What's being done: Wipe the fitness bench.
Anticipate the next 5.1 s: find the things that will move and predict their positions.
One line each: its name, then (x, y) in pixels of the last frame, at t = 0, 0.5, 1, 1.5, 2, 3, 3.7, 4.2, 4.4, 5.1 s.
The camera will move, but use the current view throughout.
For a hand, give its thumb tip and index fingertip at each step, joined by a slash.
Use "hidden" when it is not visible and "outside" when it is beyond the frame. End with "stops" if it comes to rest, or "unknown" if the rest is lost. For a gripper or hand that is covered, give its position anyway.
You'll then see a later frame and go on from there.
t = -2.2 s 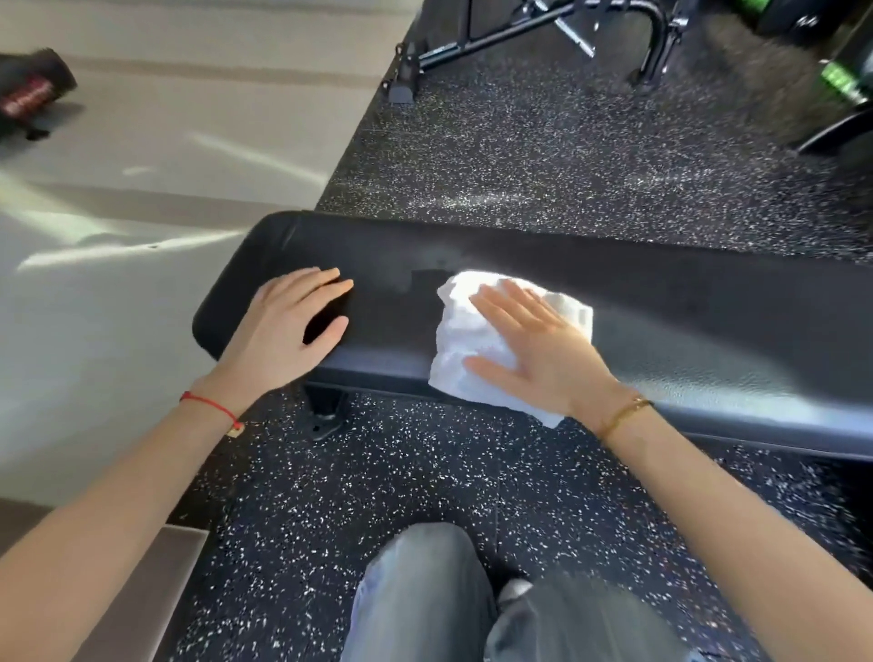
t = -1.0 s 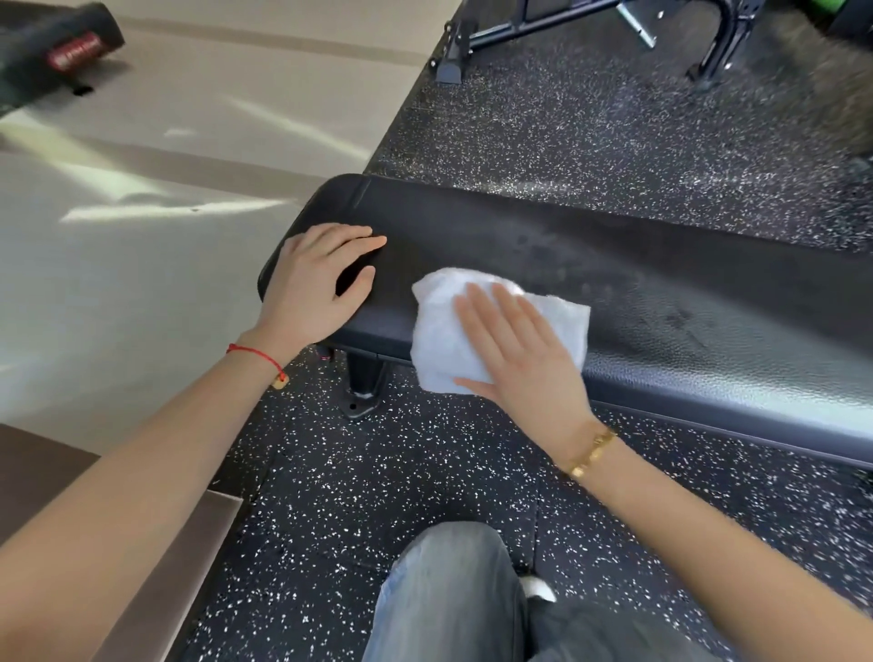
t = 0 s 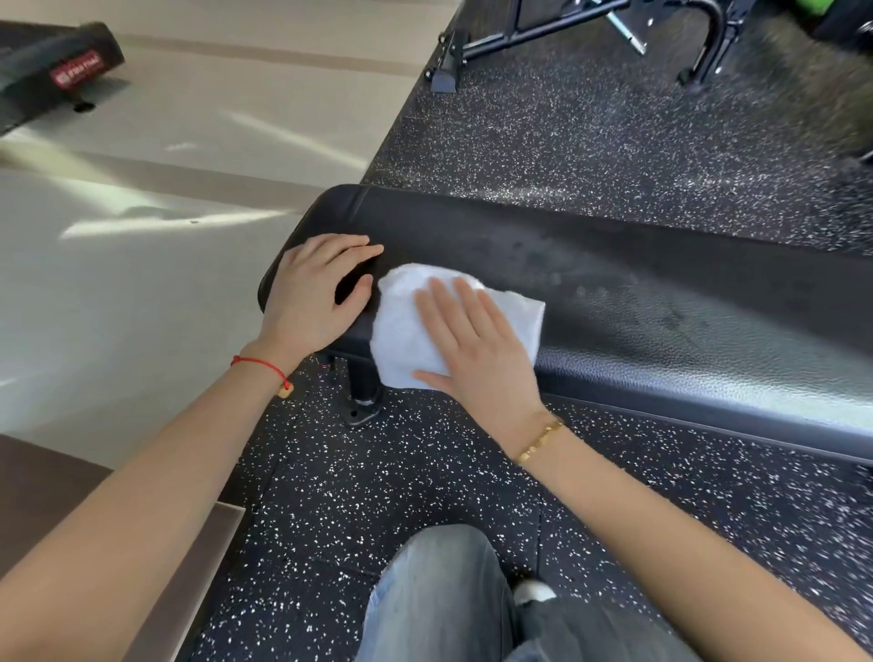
white cleaning cloth: (454, 329) (481, 334) (521, 343) (594, 357) (612, 359) (683, 375) (605, 362) (634, 363) (708, 387) outside
left hand: (363, 275)/(375, 248) (364, 276)/(375, 250) (410, 284)/(420, 262) (481, 293)/(483, 270) (482, 296)/(486, 271) (483, 296)/(486, 272) (482, 297)/(484, 273) (479, 297)/(484, 274) (508, 301)/(511, 277) (713, 322)/(696, 296)
right hand: (421, 369)/(433, 287) (448, 375)/(461, 295) (478, 380)/(502, 300) (540, 393)/(577, 314) (551, 394)/(595, 316) (611, 404)/(666, 332) (546, 396)/(590, 321) (566, 394)/(619, 320) (639, 416)/(694, 343) (841, 450)/outside

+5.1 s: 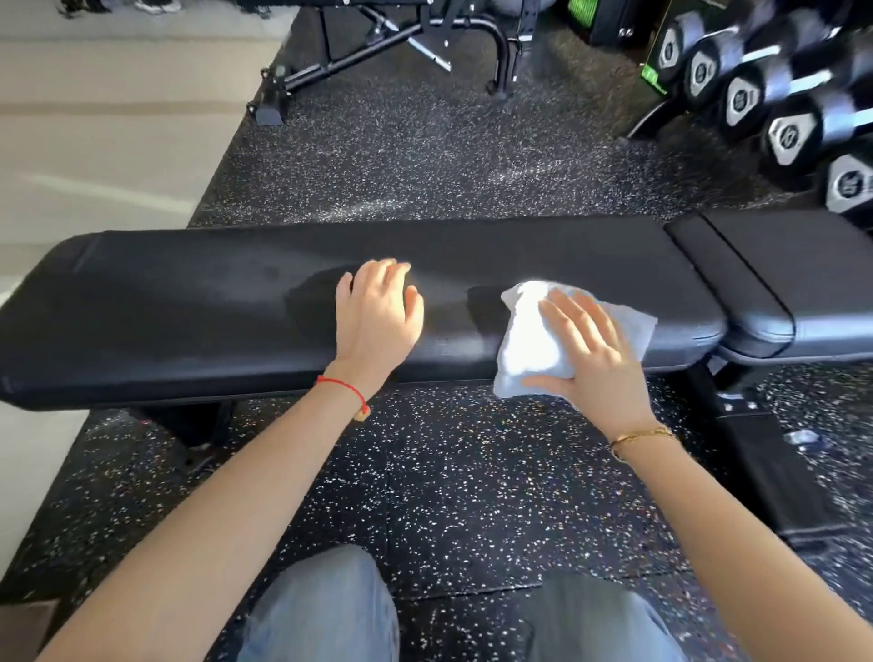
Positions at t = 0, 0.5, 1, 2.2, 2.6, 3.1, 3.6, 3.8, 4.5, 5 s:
white cleaning cloth: (567, 340) (562, 334) (529, 337) (663, 327) (631, 311) (632, 304) (687, 310) (744, 286) (763, 286) (767, 317)
left hand: (405, 291)/(402, 272) (405, 293)/(406, 274) (408, 295)/(404, 272) (493, 289)/(480, 262) (494, 289)/(480, 266) (498, 288)/(483, 265) (538, 278)/(521, 255) (609, 263)/(596, 237) (671, 283)/(653, 256) (663, 280)/(648, 258)
right hand: (519, 370)/(549, 303) (525, 366)/(545, 302) (490, 368)/(512, 304) (623, 359)/(636, 299) (597, 310)/(603, 270) (602, 293)/(599, 260) (633, 292)/(635, 266) (722, 270)/(730, 232) (732, 275)/(738, 238) (743, 351)/(732, 287)

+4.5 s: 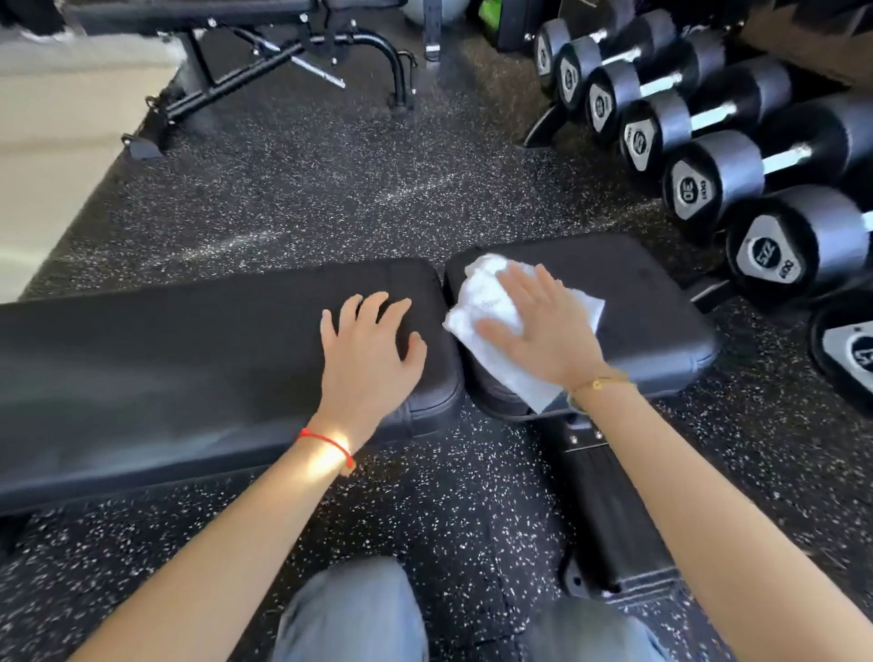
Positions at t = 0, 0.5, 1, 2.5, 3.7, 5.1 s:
white cleaning cloth: (521, 328) (517, 366) (534, 368) (598, 366) (634, 242) outside
left hand: (411, 336)/(402, 304) (397, 335)/(390, 308) (397, 337)/(392, 306) (442, 339)/(430, 310) (458, 236)/(453, 220) outside
right hand: (481, 321)/(499, 274) (486, 411)/(480, 334) (503, 418)/(503, 337) (563, 410)/(569, 332) (638, 226)/(617, 213) outside

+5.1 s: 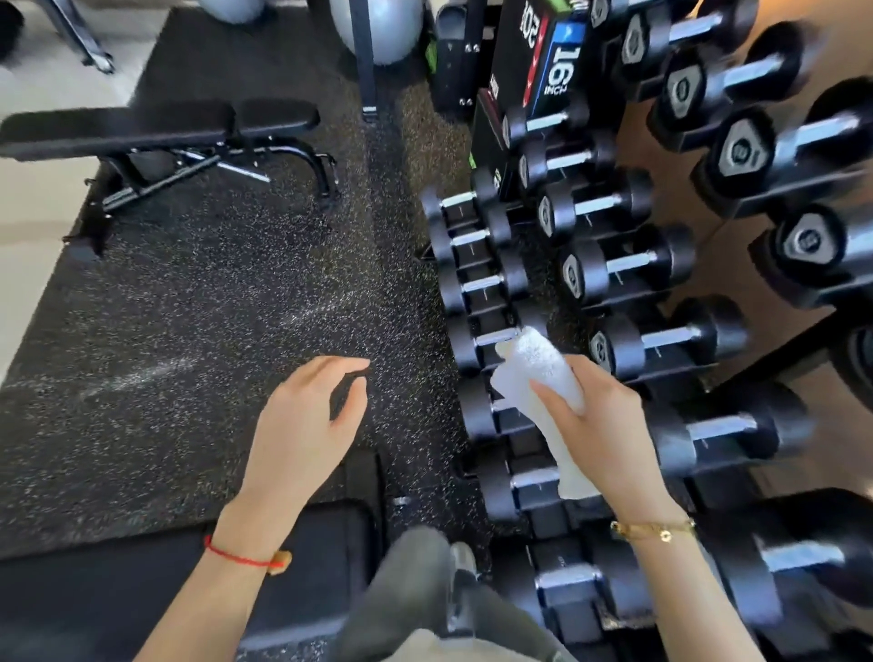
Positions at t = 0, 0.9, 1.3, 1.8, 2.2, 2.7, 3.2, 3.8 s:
white cleaning cloth: (548, 403) (391, 127) (376, 67) outside outside outside outside outside
left hand: (360, 382)/(368, 362) (270, 106)/(274, 104) (285, 45)/(290, 45) outside outside outside outside outside
right hand: (540, 383)/(550, 376) (381, 114)/(393, 119) (369, 58)/(378, 64) outside outside outside outside outside

